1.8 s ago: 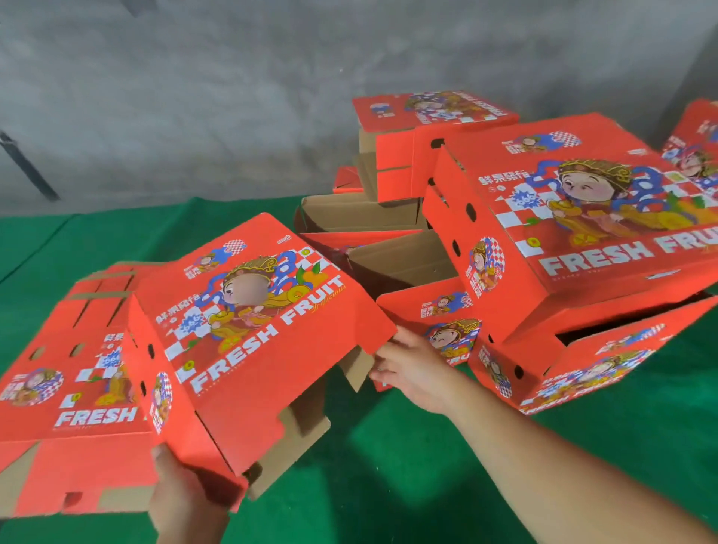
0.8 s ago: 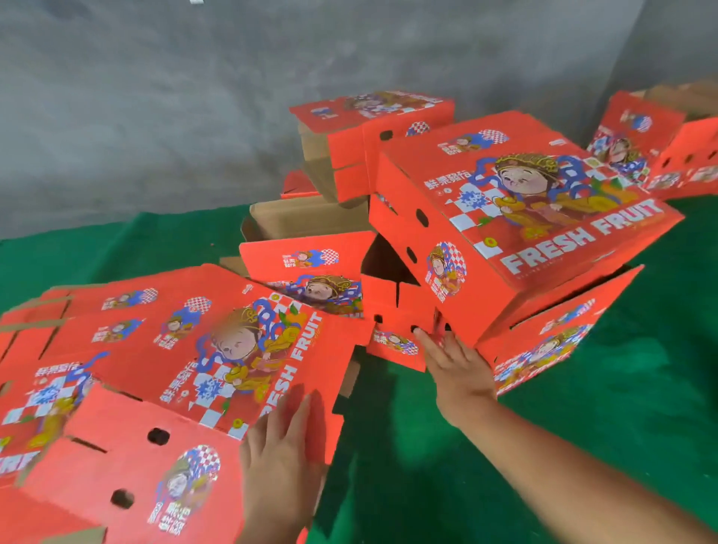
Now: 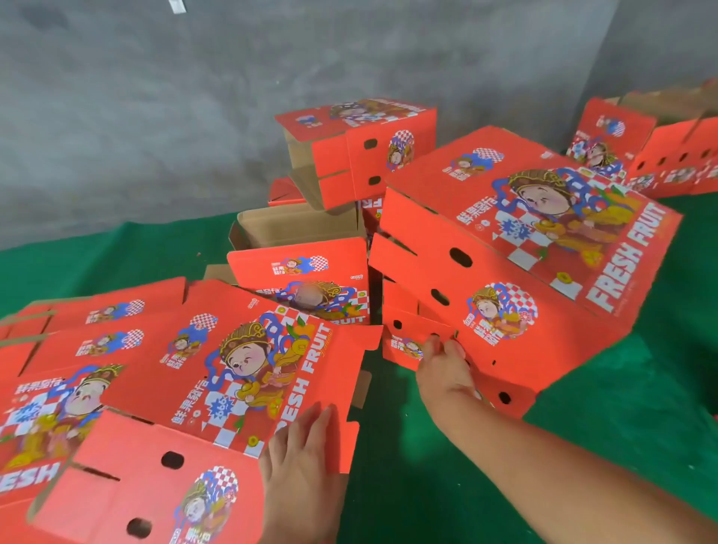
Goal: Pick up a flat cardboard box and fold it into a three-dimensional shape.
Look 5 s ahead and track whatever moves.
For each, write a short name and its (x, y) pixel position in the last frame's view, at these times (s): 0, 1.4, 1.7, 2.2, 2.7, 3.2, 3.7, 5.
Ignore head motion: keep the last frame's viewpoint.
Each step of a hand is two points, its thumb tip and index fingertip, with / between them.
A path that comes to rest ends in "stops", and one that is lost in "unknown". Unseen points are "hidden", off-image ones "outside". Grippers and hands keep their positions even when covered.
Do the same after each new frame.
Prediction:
red fruit carton: (219, 398) (263, 428) stops
assembled red fruit carton: (522, 247) (594, 305) (606, 311) (592, 298) (679, 270) (679, 230) stops
open red fruit carton: (413, 337) (457, 412) (470, 417) (459, 407) (444, 319) (451, 302) (453, 299) (568, 361)
open red fruit carton: (503, 395) (549, 451) (539, 450) (533, 446) (589, 434) (703, 396) stops
left hand: (357, 470)/(332, 412) (467, 414)/(443, 377) (480, 394)/(463, 373) (448, 368)/(447, 375) (553, 443)/(548, 393) (477, 392)/(469, 364) (440, 321)/(431, 291) (442, 352)/(449, 346)
right hand: (443, 369)/(431, 350) (551, 494)/(615, 501) (532, 450)/(597, 438) (525, 431)/(588, 414) (569, 456)/(622, 420) (529, 397)/(562, 372) (480, 351)/(506, 296) (425, 379)/(413, 360)

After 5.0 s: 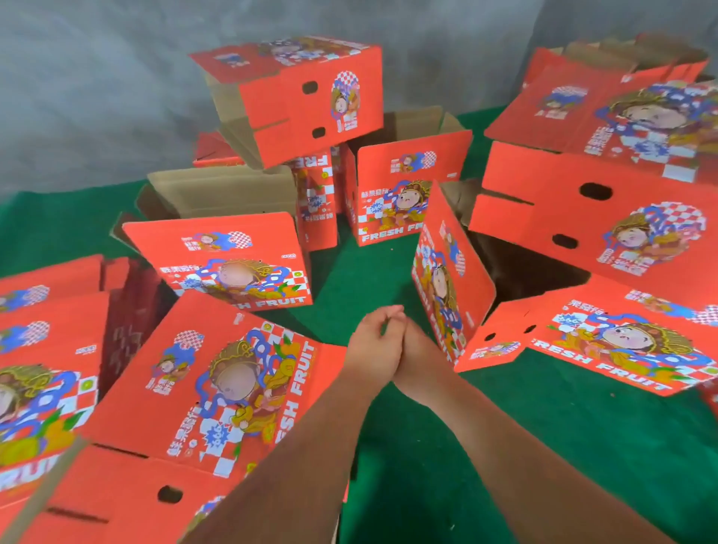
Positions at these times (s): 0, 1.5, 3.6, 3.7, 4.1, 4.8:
red fruit carton: (208, 415) (279, 339) (265, 439) (263, 436) (277, 415) (279, 415)
left hand: (399, 317)/(406, 310) (192, 350)/(128, 302) unknown
right hand: (383, 346)/(370, 328) (374, 296)/(370, 293) (408, 432)/(388, 418) (386, 433)/(382, 428) (406, 382)/(388, 368) (373, 404)/(432, 326)

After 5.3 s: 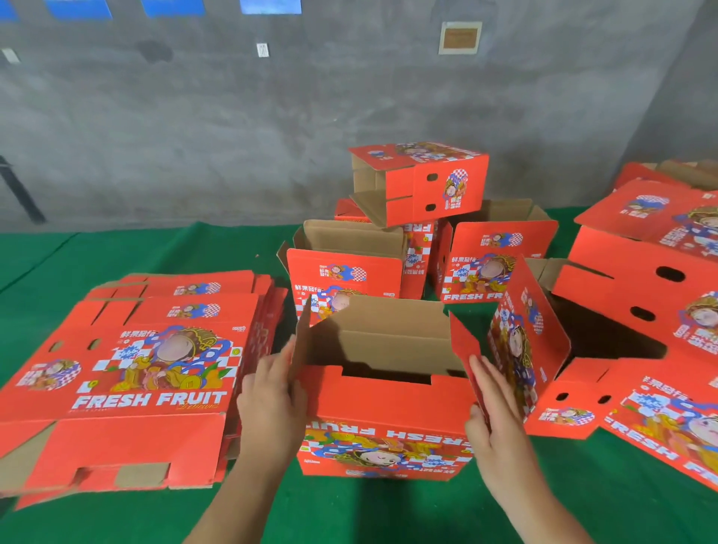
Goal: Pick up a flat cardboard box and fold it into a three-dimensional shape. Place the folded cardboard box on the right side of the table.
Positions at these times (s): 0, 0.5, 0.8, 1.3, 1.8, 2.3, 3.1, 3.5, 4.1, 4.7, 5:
red fruit carton: (384, 393) (385, 402) (387, 395) (384, 414) (388, 427) (379, 387) (452, 389) (454, 357) (501, 335) stops
red fruit carton: (135, 381) (135, 381) (135, 381) (135, 381) (135, 381) (135, 381) (135, 381) (135, 381) (135, 381) (135, 381) outside
left hand: (290, 388)/(294, 336) (334, 373)/(335, 345) (350, 359)/(335, 324) (372, 394)/(330, 337) (285, 336)/(304, 352) (290, 369)/(320, 382) (397, 366)/(394, 349) (454, 372)/(429, 363) (451, 395)/(462, 396) (237, 445)/(241, 429) (144, 480)/(133, 462)
right hand: (470, 411)/(468, 358) (478, 418)/(467, 366) (461, 424)/(454, 381) (403, 408)/(429, 346) (468, 347)/(457, 382) (460, 438)/(459, 383) (414, 455)/(481, 385) (485, 394)/(494, 375) (472, 443)/(458, 366) (231, 473)/(223, 414) (198, 434)/(208, 436)

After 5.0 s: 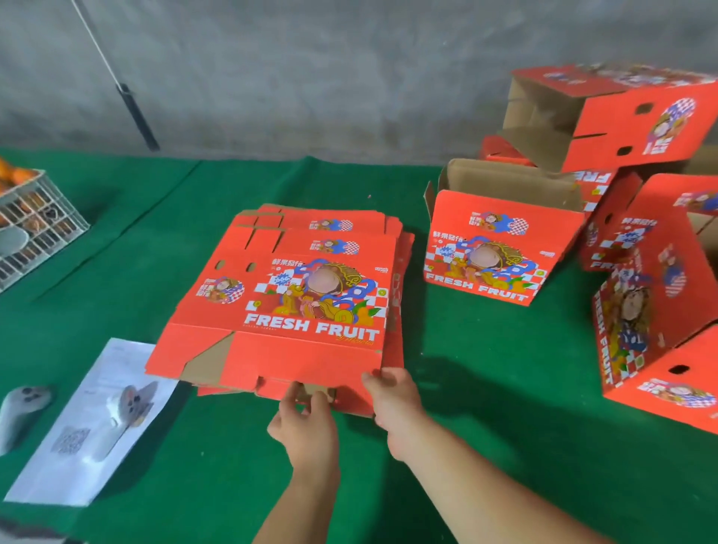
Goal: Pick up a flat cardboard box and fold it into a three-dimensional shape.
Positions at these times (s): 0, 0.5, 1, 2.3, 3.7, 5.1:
red fruit carton: (292, 308) (291, 294) (420, 304) outside outside outside
left hand: (317, 401)/(304, 382) (336, 355)/(340, 351) (375, 345)/(356, 334) (562, 331)/(582, 334) (456, 339)/(449, 336) (490, 358)/(461, 299)
right hand: (364, 370)/(371, 373) (427, 332)/(427, 329) (569, 302)/(564, 296) (592, 408)/(639, 333) (706, 451)/outside outside

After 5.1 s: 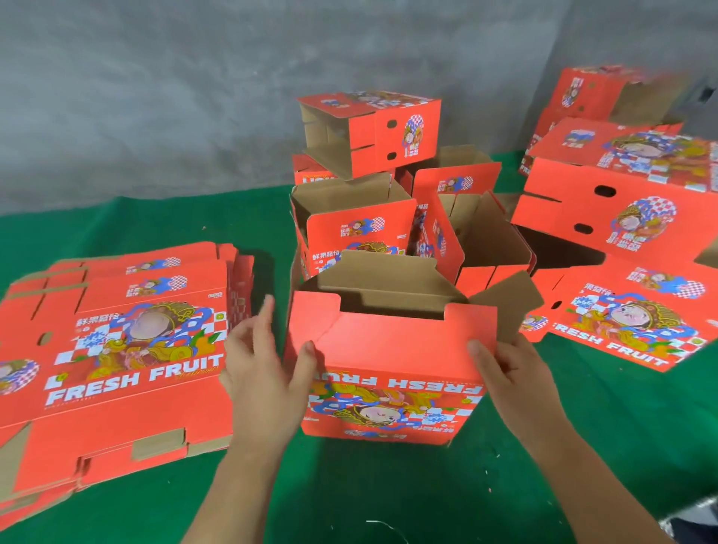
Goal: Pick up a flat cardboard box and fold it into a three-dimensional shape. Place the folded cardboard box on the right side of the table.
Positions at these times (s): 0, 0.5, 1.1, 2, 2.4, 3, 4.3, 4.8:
red fruit carton: (393, 353) (386, 359) (384, 369) (390, 387) (416, 348) (420, 282) (497, 342) (645, 315)
left hand: (308, 344)/(272, 301) (300, 358)/(320, 310) (334, 310)/(363, 293) (371, 348)/(327, 317) (325, 269)/(330, 260) (325, 313)/(316, 268) (442, 354)/(434, 362) (548, 394)/(544, 369)
right hand: (470, 339)/(477, 373) (472, 365)/(478, 292) (472, 378)/(453, 317) (421, 366)/(444, 320) (488, 280)/(466, 301) (521, 289)/(513, 251) (463, 393)/(479, 370) (565, 377)/(614, 335)

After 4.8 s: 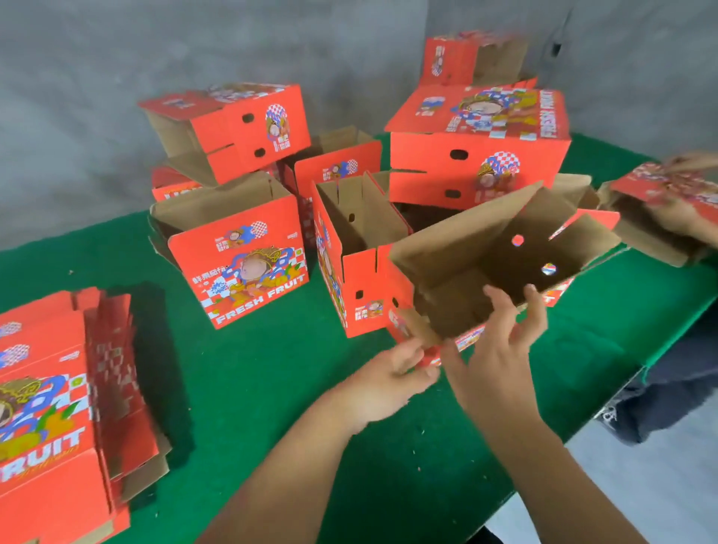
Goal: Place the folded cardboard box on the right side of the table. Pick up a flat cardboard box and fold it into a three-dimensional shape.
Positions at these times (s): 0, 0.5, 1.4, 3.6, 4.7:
red fruit carton: (499, 269) (528, 292) hidden hidden (556, 305)
red fruit carton: (45, 426) (45, 426) (45, 426) (178, 296) (218, 385)
left hand: (433, 369)/(431, 342) (397, 370)/(397, 352) (201, 379)/(203, 363) (102, 376)/(153, 349) (188, 385)/(101, 322)
right hand: (446, 347)/(476, 296) (438, 345)/(439, 329) (206, 393)/(205, 381) (288, 334)/(315, 270) (308, 307)/(295, 300)

